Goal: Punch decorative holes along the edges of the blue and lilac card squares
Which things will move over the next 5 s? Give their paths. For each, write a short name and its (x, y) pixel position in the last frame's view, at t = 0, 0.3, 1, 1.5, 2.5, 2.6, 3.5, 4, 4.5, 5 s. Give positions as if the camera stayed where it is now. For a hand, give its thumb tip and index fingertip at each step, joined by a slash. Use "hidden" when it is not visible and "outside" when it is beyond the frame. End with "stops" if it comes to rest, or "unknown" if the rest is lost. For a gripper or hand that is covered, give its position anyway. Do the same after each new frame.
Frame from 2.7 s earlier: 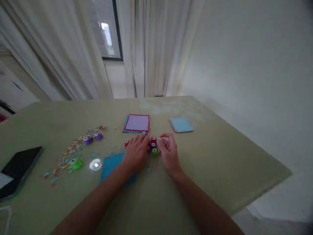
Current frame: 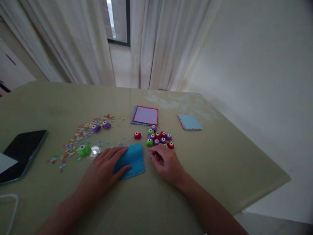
blue card square: (129, 162) (128, 161) (133, 169) (133, 170) (127, 159) stops
purple paper punch: hidden (157, 147) (157, 147) (157, 147) (149, 155) (147, 157) (146, 156) (144, 157) (141, 158) (141, 158)
left hand: (129, 164)/(128, 149) (129, 163)/(128, 150) (135, 170)/(133, 158) (135, 172)/(133, 160) (132, 174)/(133, 155) stops
right hand: (151, 155)/(146, 152) (143, 161)/(144, 159) (147, 168)/(151, 163) (146, 170)/(149, 163) (150, 156)/(146, 154) (147, 158)/(144, 156) (147, 156)/(146, 153) (145, 160)/(143, 153) (143, 161)/(141, 156) (143, 162)/(141, 157)

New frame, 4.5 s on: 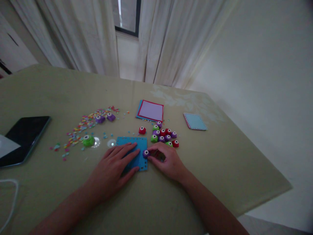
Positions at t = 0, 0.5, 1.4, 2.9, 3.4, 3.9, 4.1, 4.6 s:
purple paper punch: (146, 154) (146, 154) (147, 154) (147, 154) (147, 154) (165, 149) stops
left hand: (137, 166)/(141, 151) (137, 167)/(140, 150) (156, 130)/(158, 130) (136, 158)/(140, 145) (136, 158)/(140, 145) (136, 158)/(140, 145) (134, 157)/(135, 142) (132, 151)/(130, 140)
right hand: (148, 157)/(146, 152) (148, 158)/(146, 152) (177, 135)/(174, 136) (145, 154)/(147, 152) (144, 156)/(148, 153) (159, 140)/(160, 139) (149, 138)/(150, 136) (153, 140)/(150, 143)

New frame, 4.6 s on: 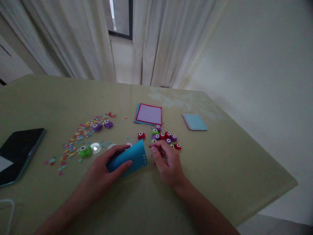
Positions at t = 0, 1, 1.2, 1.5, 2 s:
blue card square: (129, 159) (130, 165) (130, 165) (123, 168) (111, 172)
green paper punch: (85, 151) (85, 151) (85, 151) (93, 149) (131, 164)
left hand: (131, 159)/(129, 147) (131, 163)/(129, 150) (129, 160)/(128, 148) (98, 145)/(98, 136) (128, 166)/(135, 153)
right hand: (152, 147)/(149, 150) (145, 157)/(147, 159) (142, 156)/(145, 157) (138, 163)/(139, 154) (131, 170)/(132, 159)

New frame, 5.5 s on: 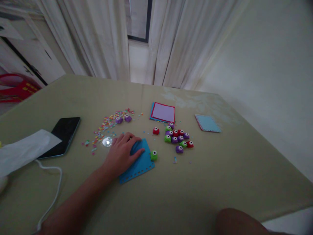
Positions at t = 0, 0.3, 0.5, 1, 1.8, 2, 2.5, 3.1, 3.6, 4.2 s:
blue card square: (136, 163) (137, 161) (136, 160) (139, 162) (142, 161) (140, 160) (142, 158) (144, 155) stops
green paper punch: (154, 156) (154, 156) (154, 154) (156, 147) (158, 145) (156, 147) (154, 152) stops
left hand: (142, 148)/(141, 141) (142, 146)/(140, 139) (143, 154)/(140, 138) (145, 156)/(145, 148) (147, 154)/(144, 143) (147, 153)/(143, 142) (145, 154)/(143, 136) (146, 159)/(147, 143) stops

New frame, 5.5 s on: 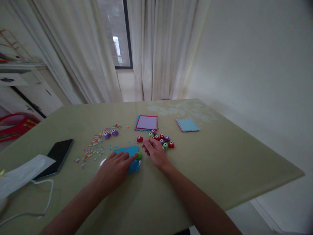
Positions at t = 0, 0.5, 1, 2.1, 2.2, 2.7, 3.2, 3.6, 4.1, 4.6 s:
blue card square: (128, 159) (125, 157) (125, 158) (128, 162) (128, 164) (128, 170) (128, 164) stops
green paper punch: (139, 156) hidden hidden hidden hidden (158, 150) stops
purple paper punch: (115, 133) (115, 133) (115, 133) (115, 133) (115, 133) (128, 142) (142, 153) (141, 154) stops
left hand: (125, 164)/(138, 157) (125, 168)/(134, 164) (126, 169)/(136, 162) (129, 165)/(131, 151) (130, 166)/(132, 152) (131, 171)/(133, 158) (130, 170)/(132, 153) stops
right hand: (144, 139)/(144, 147) (129, 140)/(135, 154) (129, 137)/(136, 147) (143, 146)/(141, 145) (135, 146)/(133, 145) (117, 136)/(114, 135) (145, 154)/(140, 151) (141, 156)/(137, 152) stops

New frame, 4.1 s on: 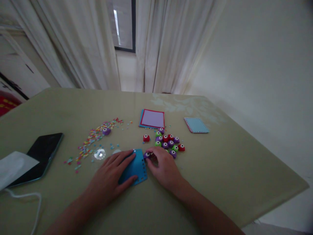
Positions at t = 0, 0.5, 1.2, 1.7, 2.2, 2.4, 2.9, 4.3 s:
left hand: (134, 174)/(136, 154) (134, 174)/(136, 155) (135, 178)/(139, 156) (135, 178)/(139, 156) (139, 153)/(141, 148) (153, 136)/(157, 133) (159, 142)/(162, 139) (129, 167)/(132, 157)
right hand: (149, 159)/(145, 153) (149, 159)/(145, 154) (147, 160)/(141, 156) (147, 160)/(141, 156) (160, 150)/(152, 148) (166, 146)/(160, 142) (172, 141)/(169, 136) (147, 155)/(144, 154)

